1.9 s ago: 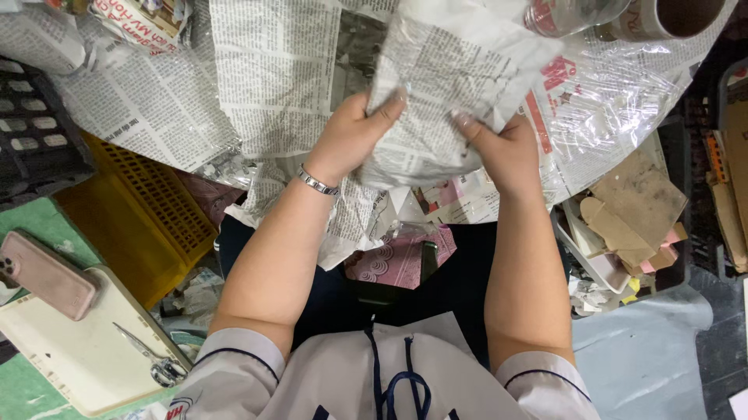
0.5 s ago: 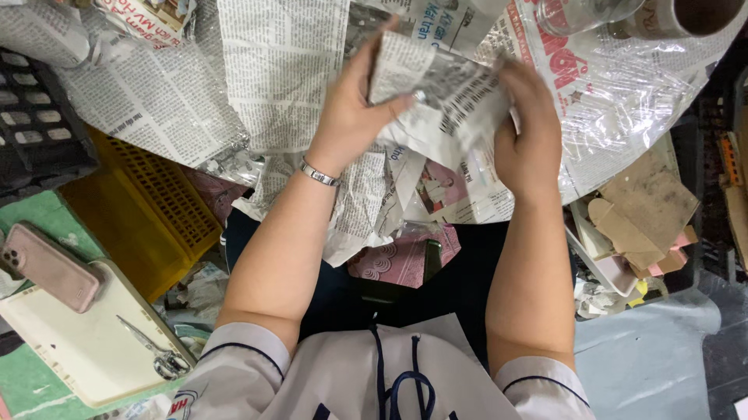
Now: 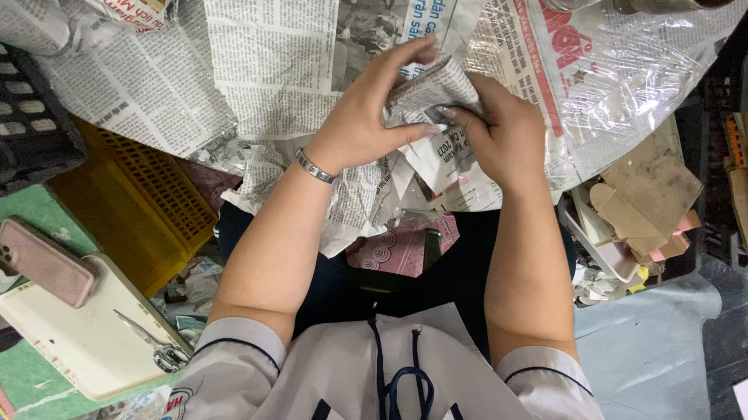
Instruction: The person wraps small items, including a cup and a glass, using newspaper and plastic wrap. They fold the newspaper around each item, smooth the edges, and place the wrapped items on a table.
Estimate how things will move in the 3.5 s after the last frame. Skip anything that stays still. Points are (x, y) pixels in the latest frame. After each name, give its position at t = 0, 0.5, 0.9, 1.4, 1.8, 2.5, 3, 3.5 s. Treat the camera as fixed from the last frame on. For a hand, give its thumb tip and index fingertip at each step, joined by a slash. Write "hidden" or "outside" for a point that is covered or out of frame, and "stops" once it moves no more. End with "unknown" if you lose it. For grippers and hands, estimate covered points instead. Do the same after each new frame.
folded black-and-white newspaper piece: (435, 111) (432, 120) (422, 130) (420, 147) (428, 126) (459, 98) (437, 114) (436, 106)
left hand: (429, 130)/(423, 49) (434, 117)/(424, 83) (419, 87)/(420, 58) (415, 103)/(412, 32) (408, 81)/(383, 8) (426, 107)/(420, 69) (416, 98)/(427, 40) (424, 101)/(426, 70)
right hand: (449, 110)/(463, 70) (447, 122)/(455, 101) (438, 130)/(447, 127) (445, 139)/(450, 135) (454, 133)/(453, 123) (487, 92)/(490, 77) (485, 117)/(463, 110) (475, 111)/(470, 89)

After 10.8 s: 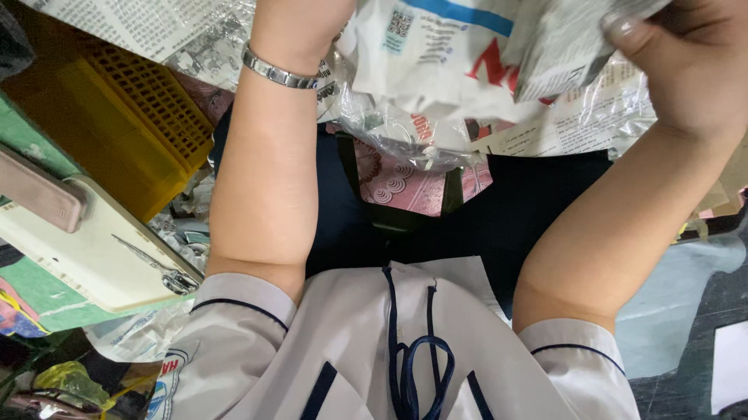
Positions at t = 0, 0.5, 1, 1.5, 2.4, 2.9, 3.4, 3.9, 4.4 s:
folded black-and-white newspaper piece: (573, 44) (557, 22) outside outside outside (463, 16) outside outside hidden
newspaper sheet with red SÀI GÒN masthead: (444, 58) (480, 82) (457, 59) (461, 57) (440, 49) outside outside outside outside
right hand: (623, 31)/(637, 0) (623, 11)/outside (604, 1)/outside outside outside (517, 34)/outside outside outside outside

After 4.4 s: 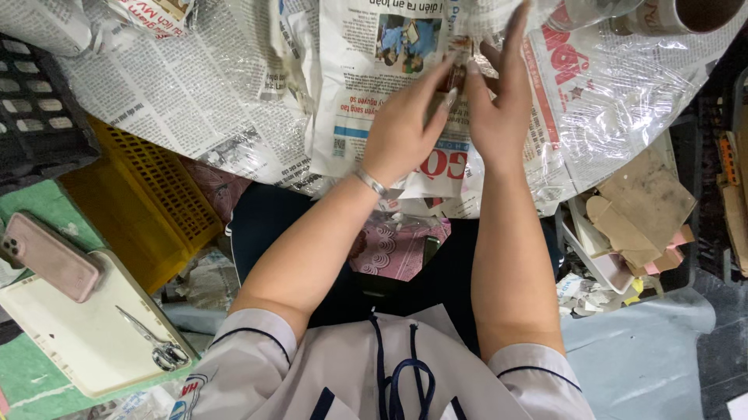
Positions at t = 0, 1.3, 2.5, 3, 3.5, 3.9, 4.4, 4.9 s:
newspaper sheet with red SÀI GÒN masthead: (392, 87) (390, 93) (390, 93) (390, 93) (406, 94) (409, 99) (416, 114) (443, 96)
clear glass: (588, 12) (534, 33) (607, 27) (597, 28) (547, 28) (542, 44) hidden hidden
torn newspaper scrap with yellow patch: hidden hidden (505, 64) (519, 43) (502, 55) (502, 55) hidden hidden
left hand: (451, 103)/(446, 56) (483, 69)/(483, 12) (460, 90)/(471, 67) (500, 43)/(490, 39) (359, 75)/(318, 36) (356, 52)/(327, 34) (312, 56)/(312, 41) (342, 59)/(355, 56)
right hand: (477, 71)/(520, 18) (542, 57)/(584, 25) (559, 56)/(581, 48) (570, 53)/(570, 66) (529, 60)/(550, 33) (518, 63)/(568, 25) (519, 67)/(507, 49) (525, 77)/(548, 41)

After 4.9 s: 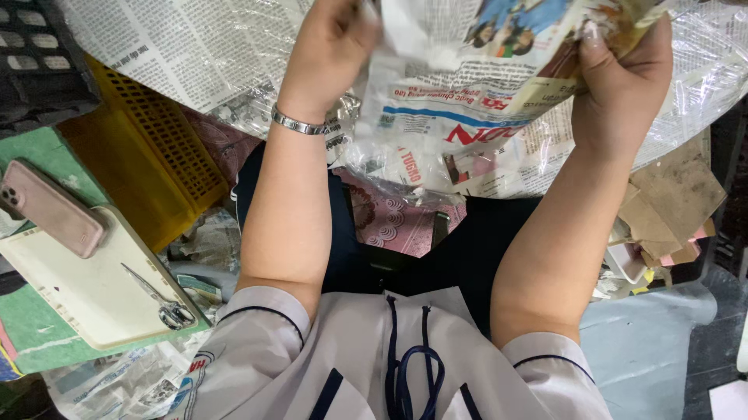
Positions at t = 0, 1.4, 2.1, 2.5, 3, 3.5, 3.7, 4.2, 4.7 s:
newspaper sheet with red SÀI GÒN masthead: (479, 64) (548, 239) (503, 289) (490, 272) (494, 258) (485, 265) (486, 258) (488, 264) (537, 287)
left hand: (373, 13)/(385, 11) (459, 288)/(471, 232) (460, 326)/(485, 341) (437, 334)/(449, 331) (456, 294)/(446, 286) (512, 356)/(539, 348) (511, 338)/(538, 307) (509, 344)/(525, 301) (480, 333)/(514, 364)
right hand: (588, 41)/outside (575, 308)/(633, 287) (540, 349)/(526, 333) (513, 351)/(515, 344) (540, 311)/(529, 312) (531, 306)/(532, 322) (530, 299)/(522, 300) (527, 311)/(533, 303) (511, 370)/(513, 367)

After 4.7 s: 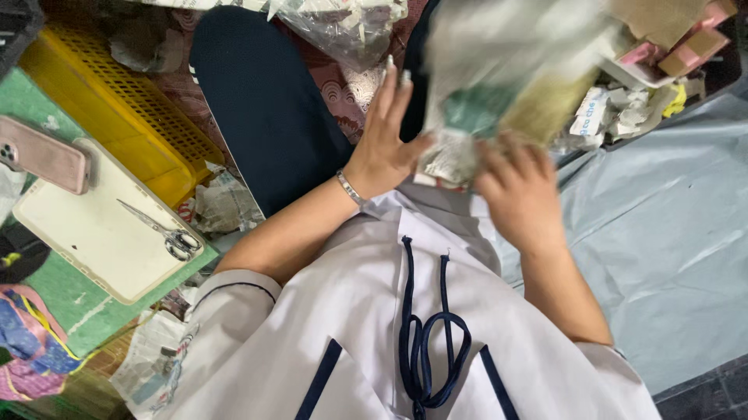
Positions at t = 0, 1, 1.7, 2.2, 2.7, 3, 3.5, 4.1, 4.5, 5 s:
newspaper sheet with red SÀI GÒN masthead: (503, 93) (447, 93) (464, 86) outside outside outside outside outside outside outside
left hand: (428, 136)/(450, 122) (385, 67)/(379, 66) (460, 144)/(476, 87) outside outside outside outside outside outside outside
right hand: (488, 187)/(486, 176) (502, 94)/(502, 104) (494, 109)/(510, 97) outside outside outside outside outside outside outside

